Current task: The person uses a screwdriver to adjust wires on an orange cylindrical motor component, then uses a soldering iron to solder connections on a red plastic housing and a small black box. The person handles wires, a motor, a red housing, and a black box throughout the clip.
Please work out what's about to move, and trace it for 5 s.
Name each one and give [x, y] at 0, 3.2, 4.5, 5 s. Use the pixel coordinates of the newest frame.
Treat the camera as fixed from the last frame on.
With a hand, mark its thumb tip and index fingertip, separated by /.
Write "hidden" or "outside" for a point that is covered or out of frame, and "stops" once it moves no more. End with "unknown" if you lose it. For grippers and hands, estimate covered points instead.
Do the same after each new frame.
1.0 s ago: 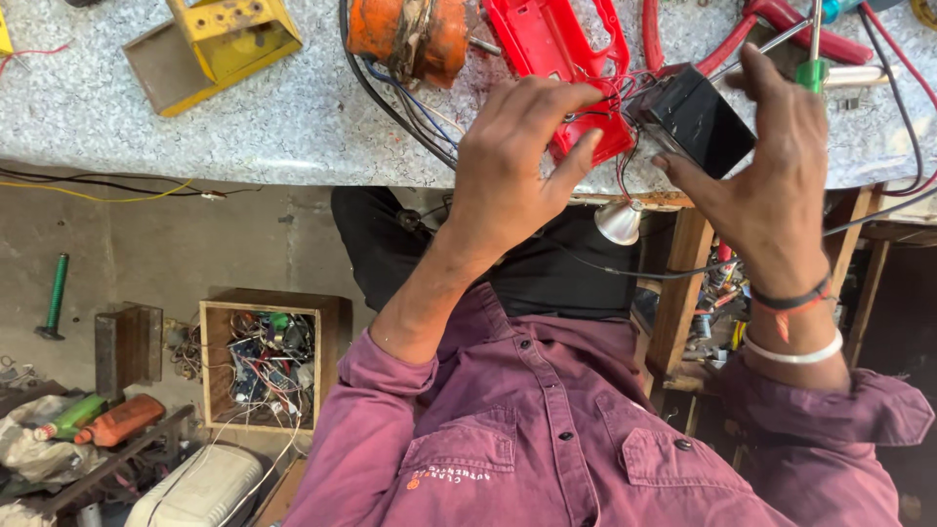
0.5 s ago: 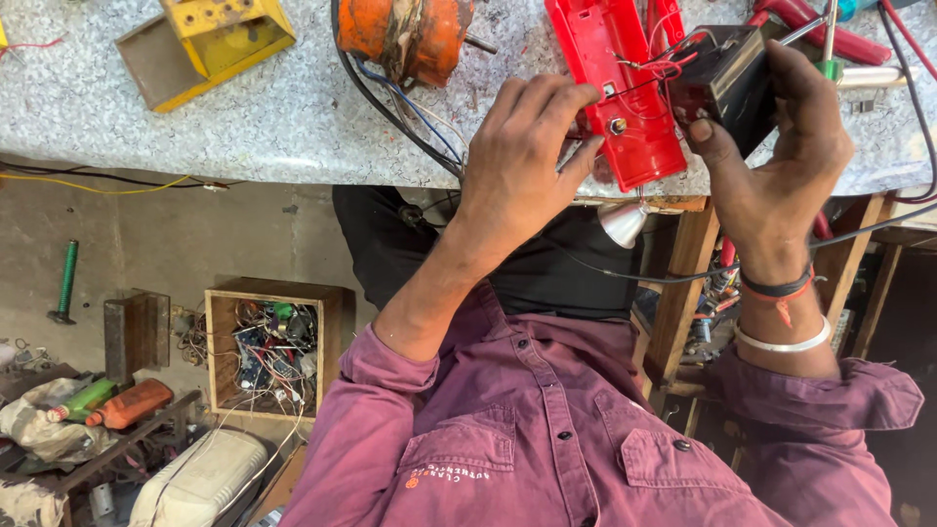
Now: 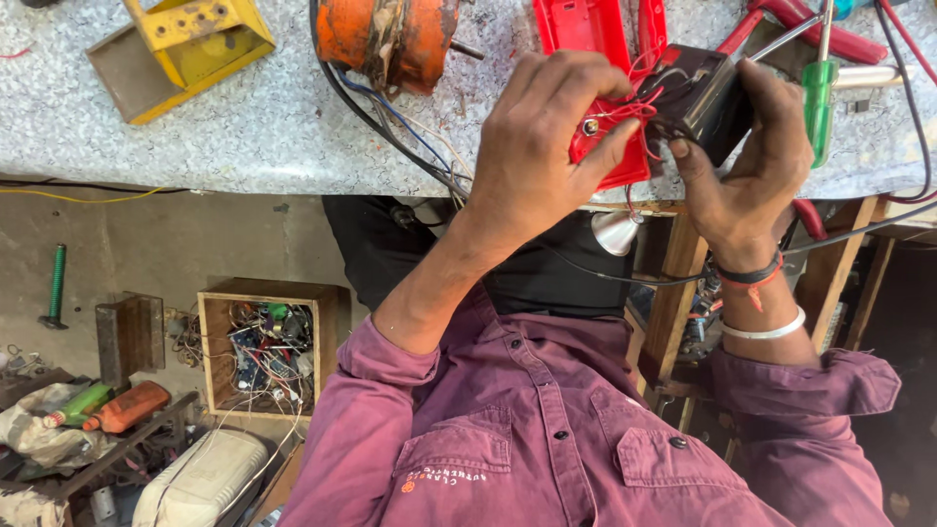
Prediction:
red plastic housing: [600, 76] [596, 34] [608, 42] [602, 42]
black box battery: [700, 102] [699, 103] [725, 110] [729, 106]
left hand: [634, 124]/[621, 86] [683, 104]/[667, 80] [712, 115]/[704, 91] [712, 121]/[705, 94]

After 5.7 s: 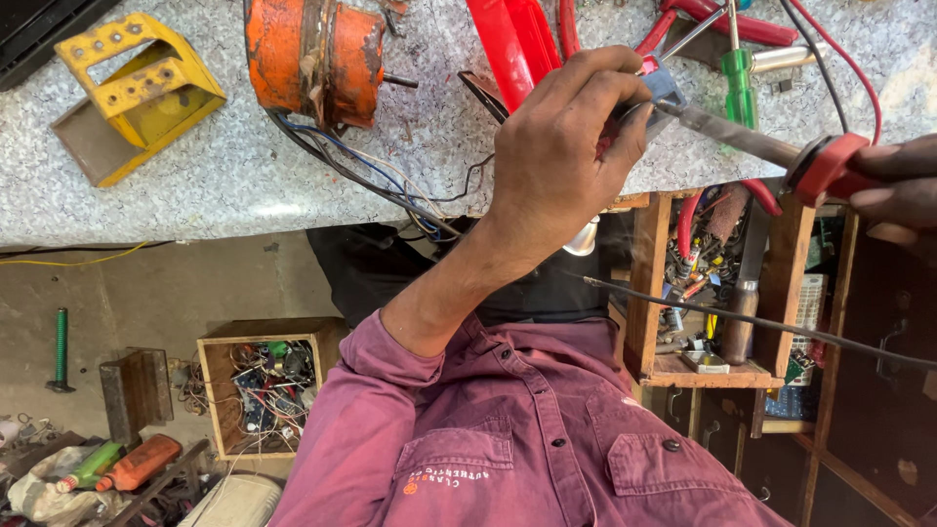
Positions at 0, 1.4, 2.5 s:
red plastic housing: [524, 59] [513, 80] [521, 77]
black box battery: [659, 100] [663, 111] [644, 133]
red-handled soldering iron: [820, 167] [835, 186] [806, 181]
left hand: [648, 119]/[637, 98] [651, 130]/[639, 101] [597, 120]/[585, 101]
right hand: [860, 203]/[851, 167] [852, 220]/[849, 175] [860, 228]/[871, 207]

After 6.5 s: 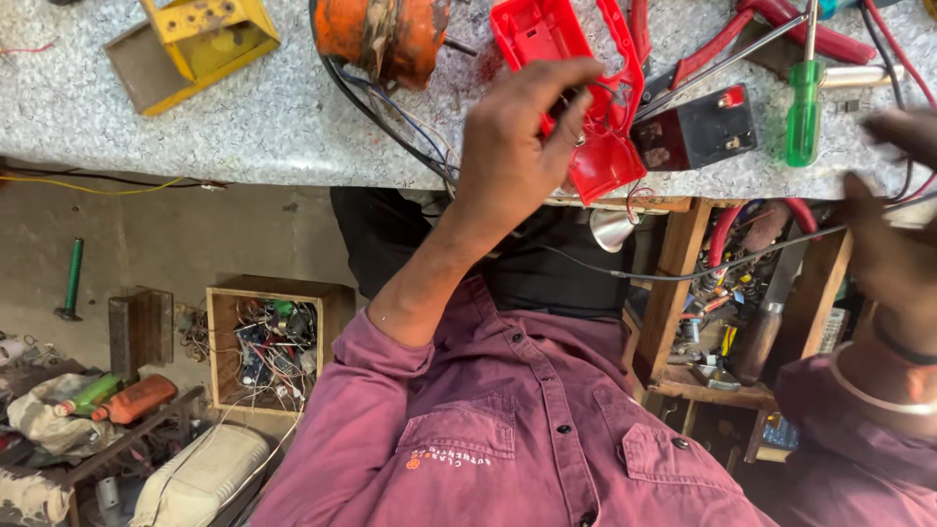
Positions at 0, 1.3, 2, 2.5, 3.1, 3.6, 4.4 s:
red plastic housing: [583, 95] [587, 117] [576, 118] [586, 104] [578, 109] [586, 100] [586, 100]
silver cone reflector with wires: [611, 228] [611, 228] [614, 223] [681, 147] [698, 21] hidden hidden
left hand: [599, 98]/[603, 61] [593, 22]/outside [574, 59]/[583, 21] [612, 110]/[614, 50] [598, 103]/[597, 50] [586, 96]/[590, 67] [446, 52]/[457, 97]

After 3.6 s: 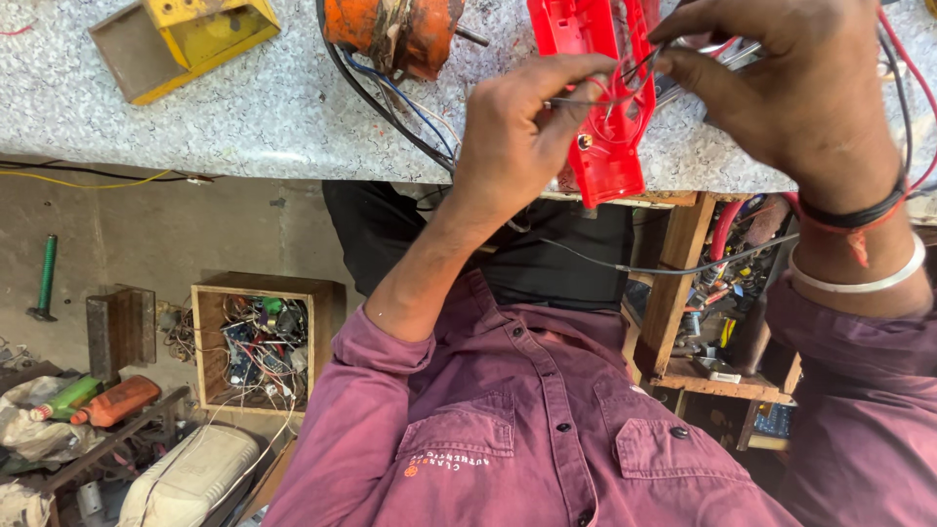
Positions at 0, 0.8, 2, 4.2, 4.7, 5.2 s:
red plastic housing: [597, 95] [597, 95] [639, 99] [613, 90] stops
silver cone reflector with wires: hidden hidden hidden hidden outside [594, 33]
left hand: [601, 88]/[606, 58] [469, 40]/[476, 88] [662, 42]/[653, 43] unknown
right hand: [677, 68]/[680, 36] [718, 37]/[736, 22] [722, 21]/[693, 29] [669, 11]/[654, 7] outside outside

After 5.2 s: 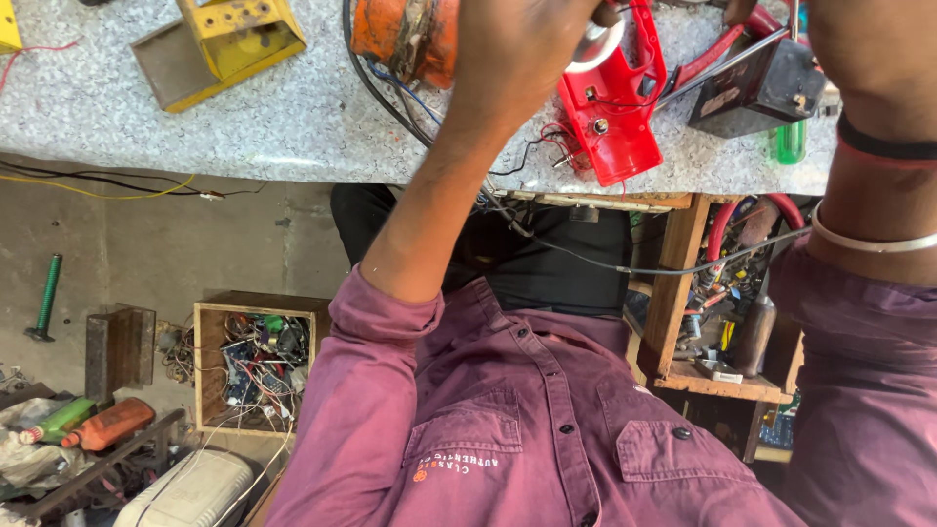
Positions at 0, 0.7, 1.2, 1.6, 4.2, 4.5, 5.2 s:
silver cone reflector with wires: [594, 41] [500, 111] [490, 113] [485, 114] [503, 178] [515, 198] [566, 105]
loose thin red wire: [562, 138] [562, 138] [556, 165] hidden hidden hidden hidden
left hand: outside [462, 87]/[463, 68] [446, 93]/[445, 70] [426, 91]/[432, 59] unknown
right hand: outside/[751, 4] [623, 209]/[652, 191] [597, 212]/[610, 212] [717, 7]/[686, 50] [523, 170]/[517, 141] [511, 189]/[504, 171] [630, 111]/[589, 95]

